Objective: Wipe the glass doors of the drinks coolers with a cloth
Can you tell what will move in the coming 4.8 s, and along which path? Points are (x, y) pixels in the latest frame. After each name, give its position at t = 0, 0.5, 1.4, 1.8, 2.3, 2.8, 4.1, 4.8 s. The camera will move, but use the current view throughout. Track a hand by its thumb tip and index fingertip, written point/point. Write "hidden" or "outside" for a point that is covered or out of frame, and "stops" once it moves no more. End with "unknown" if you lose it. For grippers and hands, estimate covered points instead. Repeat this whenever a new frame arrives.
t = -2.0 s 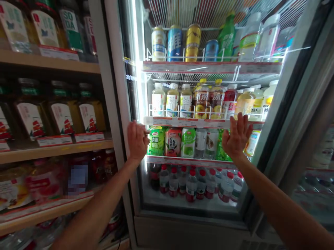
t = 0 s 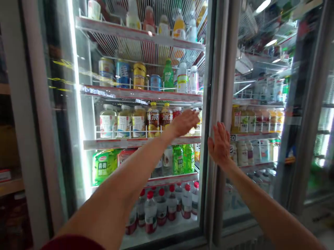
small beige cloth: (172, 124) (197, 129) (151, 149) (133, 145) (125, 158) (123, 171) (94, 171) (94, 122)
left hand: (194, 127)/(200, 123) (197, 141)/(203, 137) (153, 165)/(161, 159) (137, 158)/(144, 151) (127, 162)/(133, 154) (118, 173)/(126, 168) (94, 170)/(101, 162) (101, 129)/(101, 118)
right hand: (210, 138)/(214, 124) (219, 139)/(222, 125) (191, 159)/(192, 145) (171, 157)/(171, 144) (154, 150)/(152, 136) (153, 154)/(149, 141) unknown

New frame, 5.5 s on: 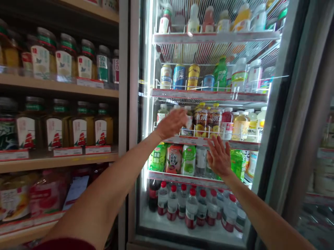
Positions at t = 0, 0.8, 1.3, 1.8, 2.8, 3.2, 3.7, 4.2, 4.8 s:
small beige cloth: (181, 117) (204, 117) (168, 111) (166, 127) (164, 158) (176, 146) (193, 134) (176, 122) (205, 119)
left hand: (180, 126)/(189, 120) (199, 118)/(207, 111) (174, 118)/(178, 108) unknown
right hand: (208, 152)/(209, 140) (224, 145)/(231, 132) (224, 145)/(230, 132) (224, 145)/(230, 132) (223, 146)/(229, 133) (223, 146)/(230, 132) (204, 145)/(207, 130) (173, 132)/(171, 121) (204, 128)/(204, 118)

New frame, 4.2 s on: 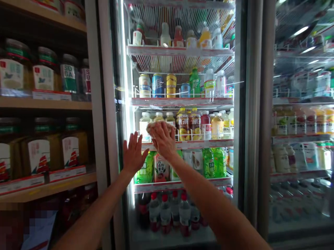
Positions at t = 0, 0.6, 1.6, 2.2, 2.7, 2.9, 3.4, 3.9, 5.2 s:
small beige cloth: (159, 129) (185, 124) (201, 137) (230, 144) (225, 153) (185, 162) (204, 164) (221, 172) (179, 183)
left hand: (148, 149)/(141, 135) (149, 149)/(142, 136) (150, 149)/(142, 136) (153, 157)/(147, 144) (159, 166)/(158, 154) (160, 167)/(159, 155) (161, 168)/(159, 156) (167, 185)/(165, 171) (142, 207)/(138, 192)
right hand: (157, 140)/(154, 129) (185, 133)/(185, 123) (199, 146)/(199, 135) (217, 150)/(224, 139) (213, 159)/(219, 150) (191, 170)/(187, 160) (205, 173)/(206, 162) (212, 179)/(216, 169) (178, 194)/(172, 183)

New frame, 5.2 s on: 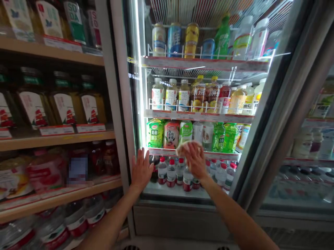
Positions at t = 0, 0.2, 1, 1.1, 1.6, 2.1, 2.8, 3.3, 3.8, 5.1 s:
small beige cloth: (187, 149) (170, 162) (144, 166) (151, 170) (194, 150) (222, 154) (251, 152) (255, 134) (219, 132) (179, 130)
left hand: (153, 162)/(150, 150) (147, 168)/(145, 156) (131, 174)/(129, 160) (133, 175)/(132, 161) (161, 174)/(162, 160) (182, 173)/(184, 160) (191, 163)/(192, 150) (184, 153)/(184, 140) (180, 151)/(179, 139) (156, 141)/(153, 127)
right hand: (185, 157)/(181, 147) (176, 166)/(169, 158) (147, 170)/(136, 165) (153, 173)/(142, 168) (193, 165)/(188, 154) (216, 165)/(217, 154) (240, 159)/(248, 149) (238, 143)/(246, 133) (215, 141)/(216, 129) (182, 136)/(175, 125)

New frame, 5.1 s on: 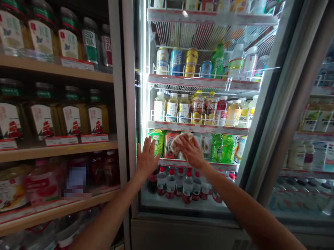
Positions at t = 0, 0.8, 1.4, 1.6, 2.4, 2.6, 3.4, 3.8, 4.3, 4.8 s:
small beige cloth: (181, 142) (154, 131) (145, 115) (150, 88) (172, 53) (156, 67) (241, 76) (239, 76) (194, 98) (233, 92)
left hand: (158, 152)/(155, 139) (134, 151)/(133, 138) (133, 136)/(130, 121) (133, 123)/(129, 109) (130, 99)/(125, 82) (141, 96)/(136, 80) (169, 97)/(161, 84) (171, 97)/(162, 83) (171, 102)/(163, 87) (174, 113)/(168, 97)
right hand: (183, 148)/(177, 137) (156, 141)/(147, 131) (149, 120)/(139, 111) (150, 105)/(142, 94) (161, 65)/(160, 51) (159, 75)/(154, 62) (239, 81)/(243, 71) (232, 84)/(236, 73) (200, 103)/(198, 90) (218, 102)/(220, 89)

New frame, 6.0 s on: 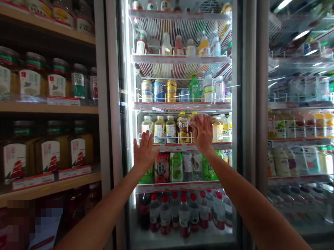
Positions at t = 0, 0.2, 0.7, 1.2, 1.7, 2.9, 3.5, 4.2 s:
small beige cloth: (199, 122) (173, 135) (167, 124) (143, 128) (128, 158) (180, 150) (201, 137) (227, 134)
left hand: (158, 147)/(152, 133) (156, 150)/(151, 136) (142, 159)/(139, 145) (128, 167)/(126, 153) (118, 176)/(114, 162) (164, 172)/(162, 157) (177, 173)/(175, 158) (196, 171)/(195, 157)
right hand: (190, 133)/(188, 122) (178, 138)/(173, 128) (164, 138)/(160, 127) (146, 140)/(138, 130) (134, 162)/(120, 158) (183, 157)/(176, 146) (198, 150)/(196, 138) (221, 147)/(221, 136)

